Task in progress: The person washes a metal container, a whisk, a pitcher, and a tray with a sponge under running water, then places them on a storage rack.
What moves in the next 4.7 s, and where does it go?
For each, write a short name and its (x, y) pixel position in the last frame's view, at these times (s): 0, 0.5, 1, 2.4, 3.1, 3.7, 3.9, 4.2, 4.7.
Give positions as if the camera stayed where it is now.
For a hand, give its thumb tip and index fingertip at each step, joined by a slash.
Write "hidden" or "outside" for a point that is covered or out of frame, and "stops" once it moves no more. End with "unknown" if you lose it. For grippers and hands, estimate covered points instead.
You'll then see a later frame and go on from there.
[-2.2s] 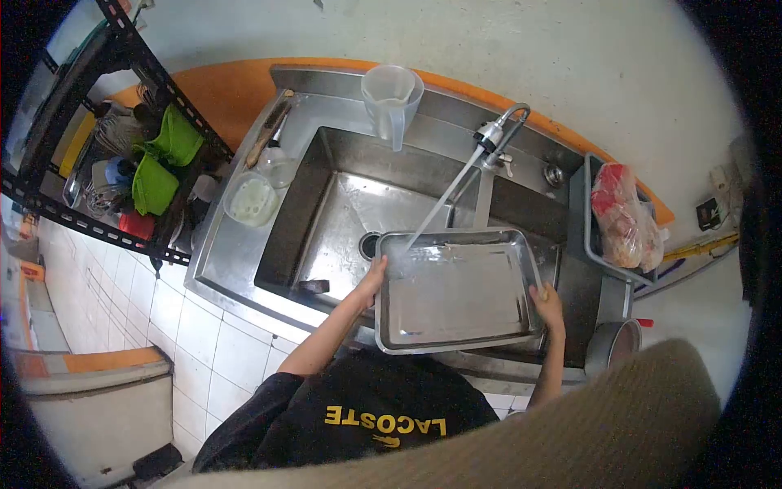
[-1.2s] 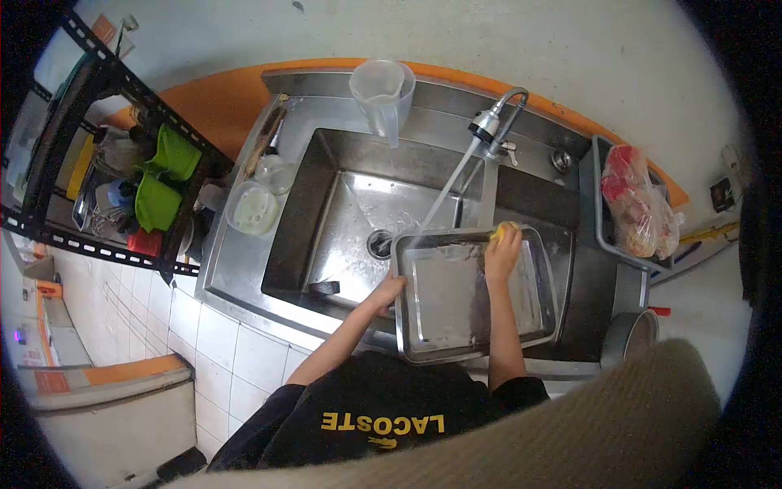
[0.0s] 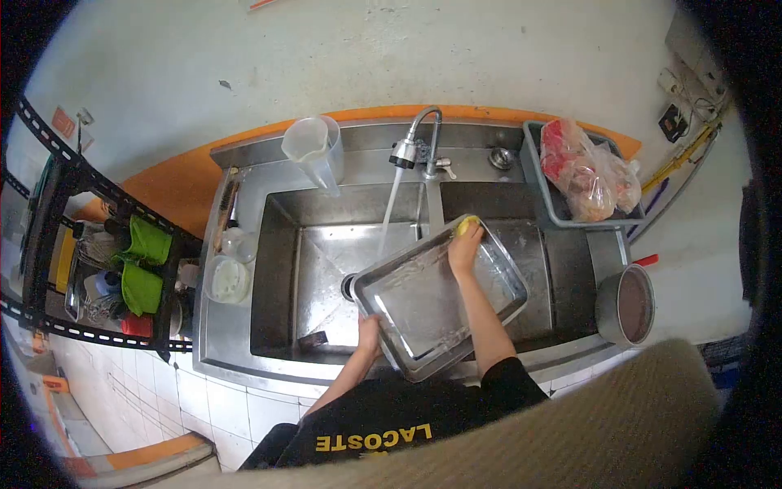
rectangular metal tray: (439, 297) (438, 275) (431, 275) (387, 272) (297, 282) (335, 288) (347, 288) (348, 284) (341, 292)
yellow sponge: (467, 225) (371, 287) (369, 294) (464, 287) (385, 249) (379, 247) (377, 246) (383, 227) (377, 211)
left hand: (381, 317)/(376, 302) (359, 283)/(375, 278) (349, 282)/(377, 279) (320, 284)/(315, 275) (246, 312)/(259, 287) (348, 301)/(376, 295) (352, 288)/(369, 281) (351, 291)/(361, 286) (316, 306)/(324, 280)
right hand: (458, 234)/(469, 220) (371, 291)/(368, 278) (376, 302)/(368, 291) (469, 290)/(467, 277) (388, 242)/(380, 240) (344, 206)/(349, 230) (368, 214)/(369, 230) (384, 220)/(379, 217) (368, 199)/(366, 195)

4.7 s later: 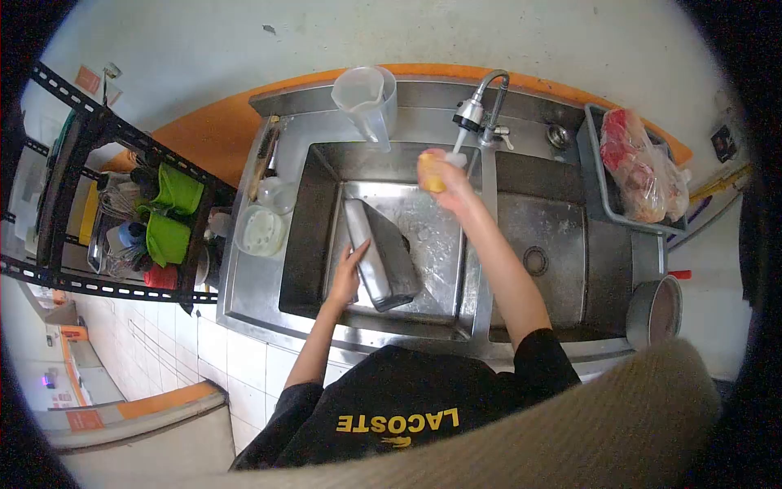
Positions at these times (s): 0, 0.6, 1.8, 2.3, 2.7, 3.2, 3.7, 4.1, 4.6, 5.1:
rectangular metal tray: (384, 254) (375, 265) (374, 270) (373, 267) (371, 266) (371, 263) (285, 245) (215, 291) (180, 387) (148, 446)
yellow sponge: (430, 172) (332, 224) hidden (443, 122) (441, 117) (441, 117) (441, 117) (441, 117) hidden hidden
clear plastic pitcher with nested jug: (365, 104) (365, 104) (365, 104) (365, 104) (365, 104) (365, 104) (370, 101) (390, 104) (381, 187) (194, 361)
left hand: (355, 266)/(368, 240) (338, 253)/(337, 249) (337, 261)/(338, 262) (335, 262)/(336, 261) (334, 264)/(337, 269) (337, 265)/(344, 273) (275, 272)/(270, 271) (234, 350)/(208, 311) (206, 425)/(200, 414) (174, 466)/(169, 465)
right hand: (426, 159)/(424, 154) (335, 227)/(334, 217) (379, 197)/(385, 215) (433, 141)/(437, 130) (500, 140)/(508, 142) (514, 124)/(514, 131) (383, 88)/(419, 96) (400, 113)/(397, 111) (416, 217)/(415, 204) (192, 370)/(194, 349)

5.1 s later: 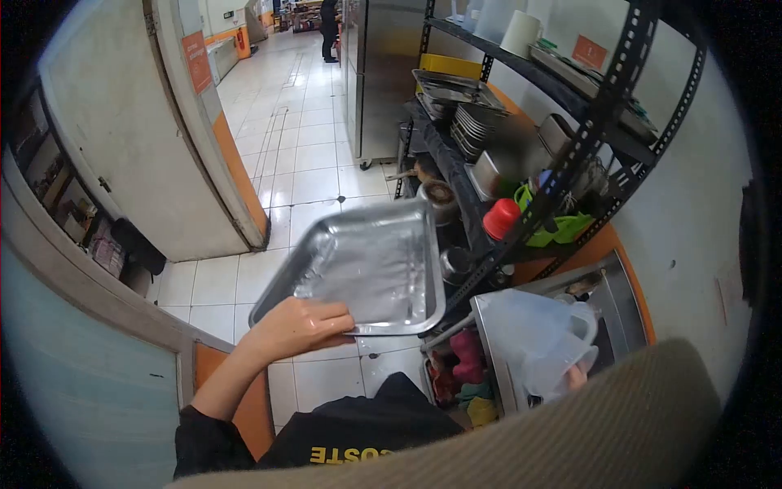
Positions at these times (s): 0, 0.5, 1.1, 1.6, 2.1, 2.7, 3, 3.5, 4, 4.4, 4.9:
rectangular metal tray: (360, 269) (375, 79) (430, 66) (444, 80) (447, 86) (451, 88) (451, 72) (436, 54) (404, 43) (403, 51) (451, 84)
clear plastic pitcher with nested jug: (541, 340) (431, 245) (431, 176) (409, 151) (396, 152) (410, 165) (416, 165) (422, 168) (428, 169) stops
left hand: (349, 340)/(341, 326) (348, 105)/(354, 103) (409, 72)/(411, 69) (414, 73)/(417, 71) (416, 78)/(420, 77) (422, 85)/(425, 81) (432, 61)/(433, 59) (417, 42)/(416, 45) (379, 39)/(382, 45) (366, 48)/(376, 51) (412, 76)/(423, 81)
right hand: (568, 359)/(565, 344) (459, 241)/(454, 235) (450, 174)/(450, 172) (419, 154)/(424, 159) (401, 157)/(404, 161) (412, 172)/(419, 176) (417, 173)/(427, 177) (427, 175)/(434, 180) (432, 177)/(438, 180) (436, 175)/(443, 178) (430, 181)/(439, 186)

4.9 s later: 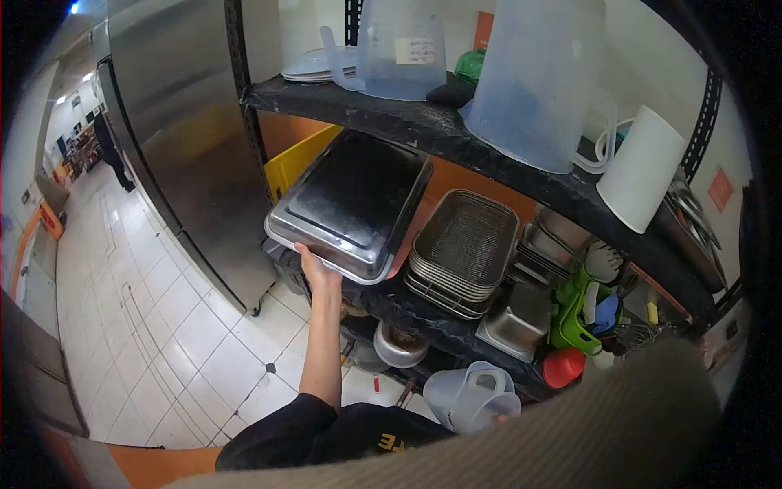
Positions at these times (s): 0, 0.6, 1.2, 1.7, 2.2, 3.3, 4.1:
rectangular metal tray: (352, 202) (366, 224) (359, 220) (346, 216) stops
clear plastic pitcher with nested jug: (472, 397) (455, 394) (440, 389) (429, 385) hidden (442, 399) (251, 61)
translucent measuring jug with label: (401, 49) (401, 49) (401, 49) (401, 49) (401, 49) (447, 57) (445, 41)
left hand: (295, 243)/(312, 231) (314, 253)/(328, 247) (312, 250)/(311, 254) (303, 251)/(301, 251) (280, 194)/(262, 184) (402, 38)/(390, 15) (157, 22)/(169, 20)
right hand: (496, 417)/(495, 404) (480, 414)/(479, 398) (465, 402)/(460, 390) (459, 401)/(453, 387) unknown

